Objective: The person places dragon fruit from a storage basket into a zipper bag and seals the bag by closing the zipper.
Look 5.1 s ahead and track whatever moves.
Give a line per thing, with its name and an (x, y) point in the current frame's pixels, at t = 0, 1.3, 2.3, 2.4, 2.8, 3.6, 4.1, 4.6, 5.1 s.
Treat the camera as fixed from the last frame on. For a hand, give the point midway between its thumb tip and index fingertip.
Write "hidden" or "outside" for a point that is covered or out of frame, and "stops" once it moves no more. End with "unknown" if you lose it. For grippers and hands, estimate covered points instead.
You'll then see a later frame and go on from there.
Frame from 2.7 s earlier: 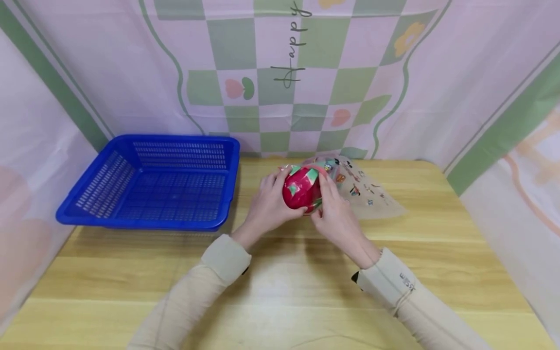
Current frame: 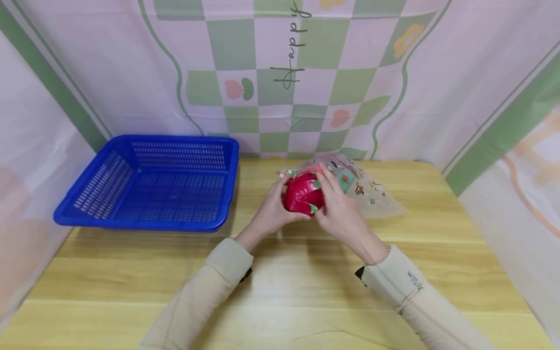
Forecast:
red dragon fruit with green tips: (305, 193) (316, 197) (317, 189) (317, 189) (314, 197) (326, 193) (326, 192) (337, 182) (331, 187)
left hand: (313, 193) (320, 194) (318, 191) (319, 190) (323, 192) (331, 193) (334, 191) (331, 185) (324, 187)
right hand: (331, 189) (335, 195) (331, 189) (331, 187) (335, 185) (338, 185) (342, 182) (341, 177) (338, 179)

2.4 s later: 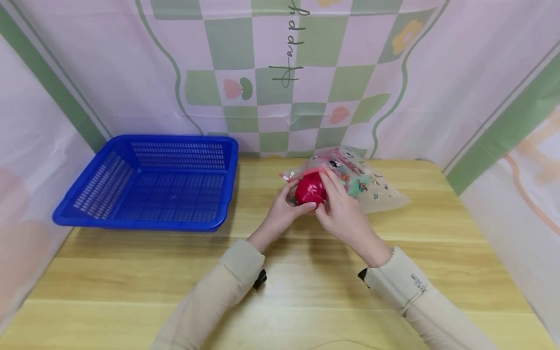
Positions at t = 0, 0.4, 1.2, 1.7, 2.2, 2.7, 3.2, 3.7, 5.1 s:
red dragon fruit with green tips: (312, 192) (309, 201) (323, 196) (322, 195) (336, 183) (330, 188) (334, 191) stops
clear printed zipper bag: (353, 181) (355, 182) (357, 179) (354, 179) (353, 173) (353, 174) (351, 174) (348, 175) (342, 178)
left hand: (319, 189) (323, 191) (331, 192) (334, 190) (331, 184) (324, 186) (310, 186) (291, 168) (301, 166)
right hand: (331, 186) (334, 184) (338, 185) (342, 182) (340, 176) (338, 178) (335, 178) (333, 184) (324, 182)

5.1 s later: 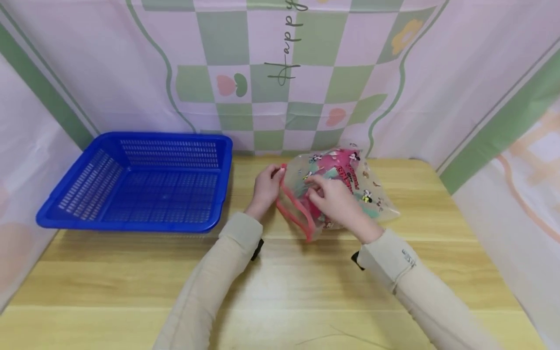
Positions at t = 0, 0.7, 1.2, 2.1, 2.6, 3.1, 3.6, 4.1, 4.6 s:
clear printed zipper bag: (337, 183) (332, 199) (331, 201) (330, 197) (332, 200) (329, 198) (328, 195) (315, 195) (312, 194)
left hand: (295, 168) (309, 172) (315, 170) (307, 186) (306, 188) (306, 192) (305, 193) (288, 188) (288, 187)
right hand: (318, 186) (312, 166) (315, 168) (327, 154) (314, 171) (316, 161) (321, 158) (307, 163) (319, 159)

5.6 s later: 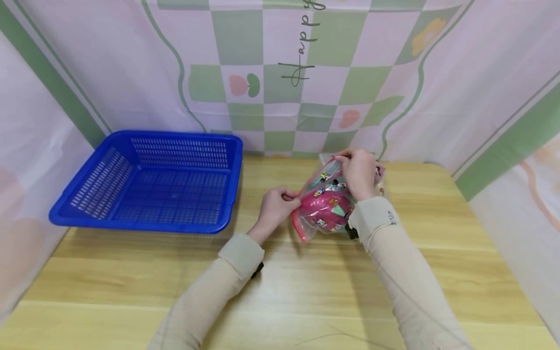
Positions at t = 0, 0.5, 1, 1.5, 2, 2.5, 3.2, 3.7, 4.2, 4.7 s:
clear printed zipper bag: (334, 196) (333, 197) (335, 198) (336, 197) (337, 198) (337, 202) (351, 190) stops
left hand: (311, 201) (309, 210) (311, 215) (305, 201) (301, 205) (304, 204) (308, 207) (306, 210) (305, 219) (307, 224)
right hand: (349, 154) (350, 154) (351, 154) (350, 158) (355, 157) (318, 171) stops

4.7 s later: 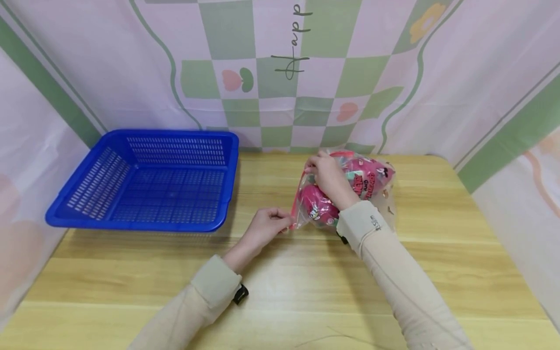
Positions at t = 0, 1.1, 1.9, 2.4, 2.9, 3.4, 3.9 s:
clear printed zipper bag: (352, 184) (338, 198) stops
left hand: (305, 220) (300, 219) (297, 190) (307, 186) (303, 190) (309, 175) (308, 175)
right hand: (317, 169) (333, 157) (360, 144) (360, 155) (355, 153) (358, 158) (359, 157)

